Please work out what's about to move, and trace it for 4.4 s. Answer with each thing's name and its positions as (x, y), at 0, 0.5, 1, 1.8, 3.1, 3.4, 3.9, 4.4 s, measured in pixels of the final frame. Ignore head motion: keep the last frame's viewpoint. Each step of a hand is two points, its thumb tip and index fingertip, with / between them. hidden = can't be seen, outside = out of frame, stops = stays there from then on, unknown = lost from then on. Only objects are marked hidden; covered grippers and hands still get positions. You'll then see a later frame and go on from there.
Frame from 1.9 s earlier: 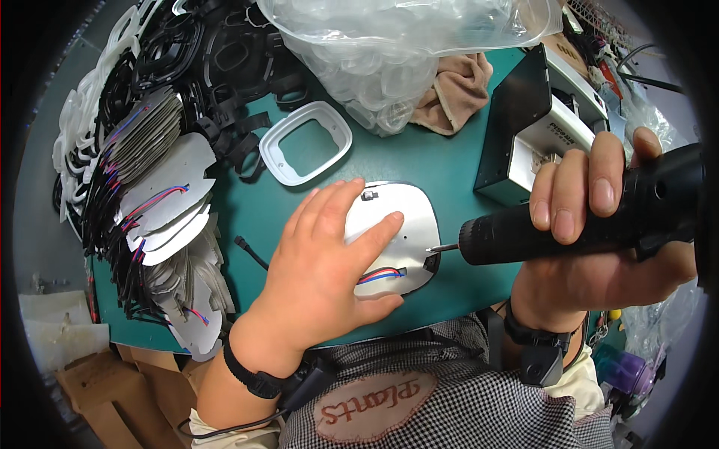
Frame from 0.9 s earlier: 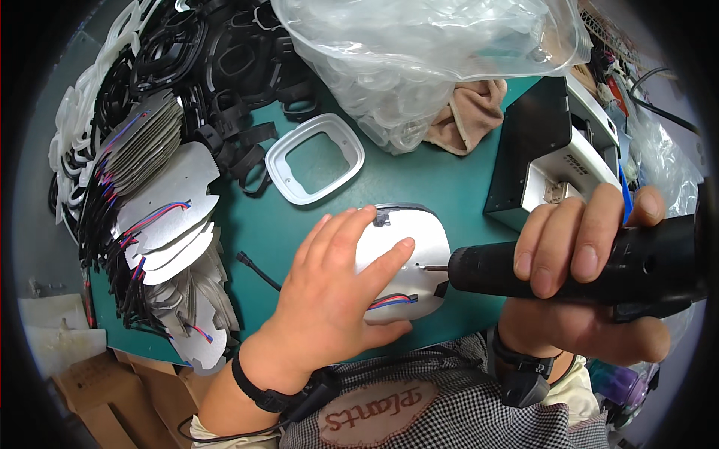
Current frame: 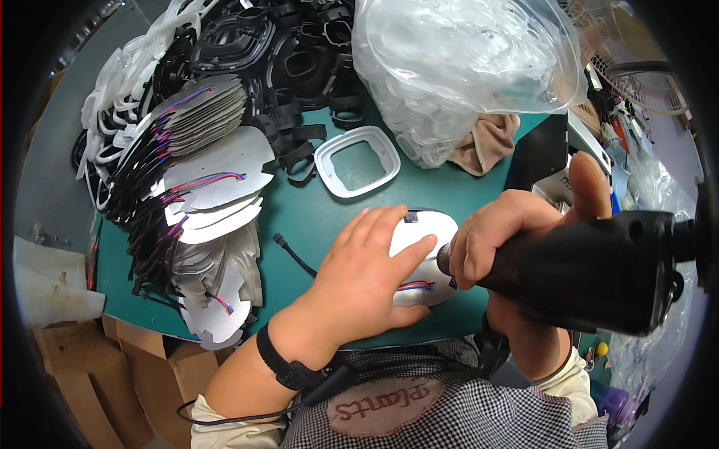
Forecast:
black electric screwdriver: (567, 269) (649, 249) (647, 246) (620, 255) (537, 252) (536, 249) (531, 239) (508, 222)
left hand: (416, 306)/(433, 241) (412, 308)/(433, 244) (400, 307)/(427, 243) (401, 321)/(390, 210) (400, 315)/(390, 223) (395, 314)/(390, 221) (386, 314)/(388, 217) (388, 307)/(390, 216)

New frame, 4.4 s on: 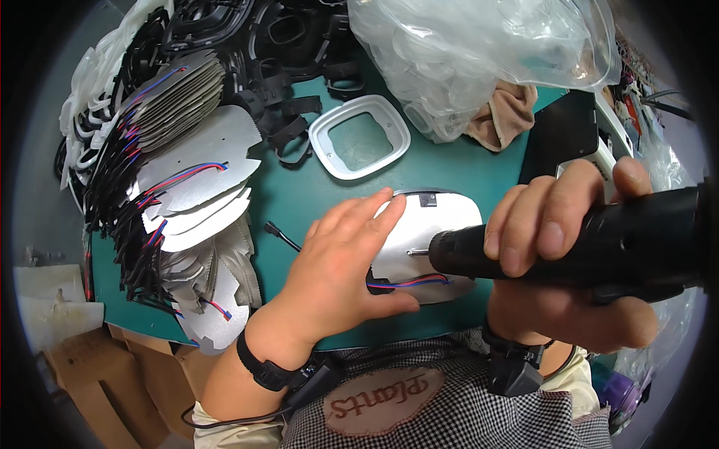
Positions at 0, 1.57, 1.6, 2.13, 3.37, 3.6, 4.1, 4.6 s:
black electric screwdriver: (573, 245) (585, 250) (579, 250) (511, 257) (512, 248) (523, 252) (524, 263) (529, 264)
lamp with silver back plate and wires: (422, 247) (432, 257) (432, 257) (435, 270) (447, 262) (448, 262) (456, 301) (457, 311)
left hand: (400, 302)/(401, 201) (390, 321)/(385, 196) (387, 321)/(378, 197) (389, 357)/(398, 341) (411, 306)/(403, 195) (410, 308)/(422, 215) (425, 347)/(447, 291) (429, 365)/(446, 298)
right hand: (643, 376)/(625, 101) (579, 267)/(572, 180) (571, 265)/(563, 180) (486, 269)/(495, 204) (504, 243)/(497, 198) (515, 250)/(508, 198) (503, 275)/(506, 206) (507, 280)/(512, 209)

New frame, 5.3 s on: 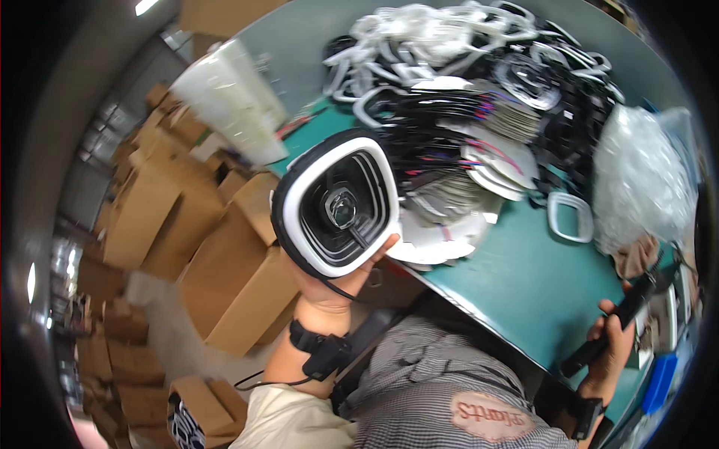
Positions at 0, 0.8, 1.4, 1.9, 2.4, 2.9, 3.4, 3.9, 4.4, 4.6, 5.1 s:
black electric screwdriver: (612, 322) (617, 308) (619, 317) (621, 313) (610, 313) (621, 313) (611, 308) (597, 307) stops
lamp with silver back plate and wires: (336, 204) (287, 241) (252, 268) (326, 293) (326, 293) (326, 293) (326, 293) (326, 293) hidden hidden hidden
black square lamp housing: (528, 81) (528, 81) (528, 81) (528, 81) (528, 81) (528, 81) (528, 81) (528, 81) (539, 78) (542, 50) (597, 94)
large open cardboard box: (242, 269) (242, 269) (242, 269) (241, 262) (252, 267) (295, 300) (338, 300) stops
left hand: (283, 229)/(340, 184) (244, 257)/(266, 233) (230, 269)/(245, 266) (267, 277)/(261, 277) (279, 295)/(279, 296) (338, 341)/(338, 340) (349, 228)/(354, 229) (527, 84)/(522, 73) (527, 80)/(522, 67) (547, 41)/(537, 51) (601, 80)/(595, 90)
right hand: (615, 315)/(627, 288) (628, 282)/(628, 274) (639, 297)/(627, 277) (639, 306)/(635, 280) (625, 285)/(615, 285) (634, 287)/(630, 280) (617, 290)/(624, 273) (601, 293)/(607, 287) stops

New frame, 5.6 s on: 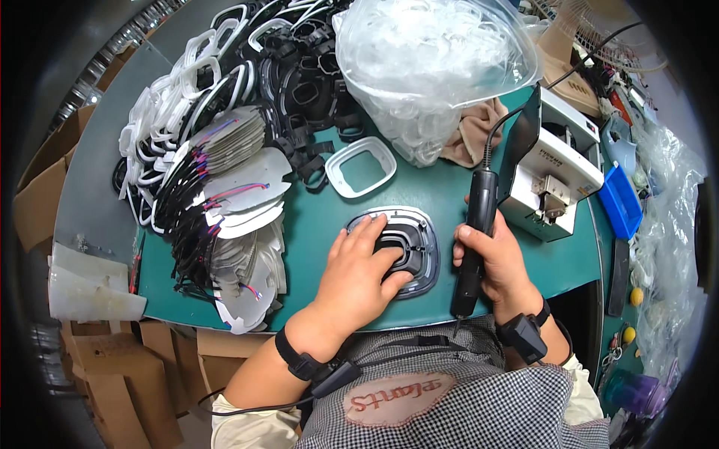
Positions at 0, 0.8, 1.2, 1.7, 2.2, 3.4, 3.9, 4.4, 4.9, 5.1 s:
black electric screwdriver: (475, 241) (477, 243) (478, 243) (475, 245) (476, 242) (457, 266) (468, 258) (468, 255) (586, 238) (644, 238)
white square plastic frame: (361, 167) (361, 167) (361, 167) (361, 167) (355, 155) (409, 285) (397, 259) (399, 258) (395, 256) (406, 253)
black square lamp housing: (391, 251) (391, 238) (387, 254) (394, 258) (393, 254) (393, 254) (400, 258) (399, 257) (401, 255) (412, 253)
left hand: (403, 277)/(397, 253) (395, 270)/(379, 236) (374, 292)/(384, 262) (386, 286)/(387, 260) (345, 174)/(342, 167) (405, 327)/(429, 292) (402, 296)/(395, 229) (403, 293)/(392, 232) (398, 295)/(388, 235) (406, 287)/(394, 230)
right hand: (460, 228)/(467, 201) (465, 230)/(466, 202) (467, 230)/(468, 202) (465, 231)/(467, 204) (462, 231)/(465, 203) (435, 293)/(434, 241) (451, 258)/(450, 223) (448, 255)/(449, 227) (576, 251)/(582, 172) (687, 234)/(688, 185)

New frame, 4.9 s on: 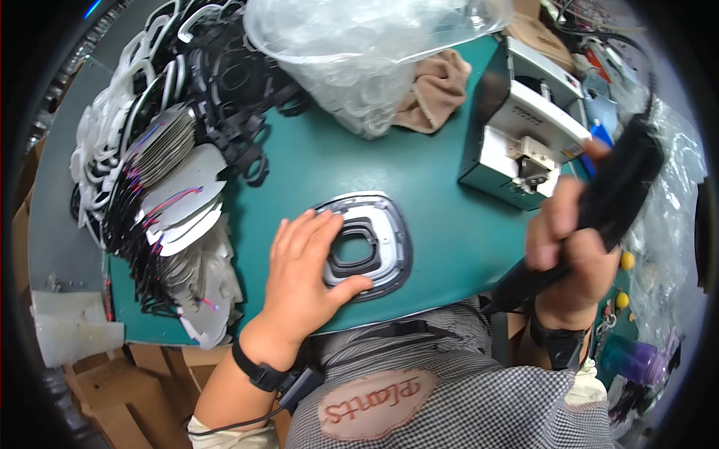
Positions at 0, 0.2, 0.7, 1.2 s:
black electric screwdriver: (590, 219) (652, 216) (640, 182) (616, 156)
white square plastic frame: (354, 245) (367, 240) (376, 239) (375, 239)
black square lamp housing: (359, 245) (372, 241) (381, 239) (379, 240)
left hand: (364, 287)/(343, 221) (372, 278)/(349, 215) stops

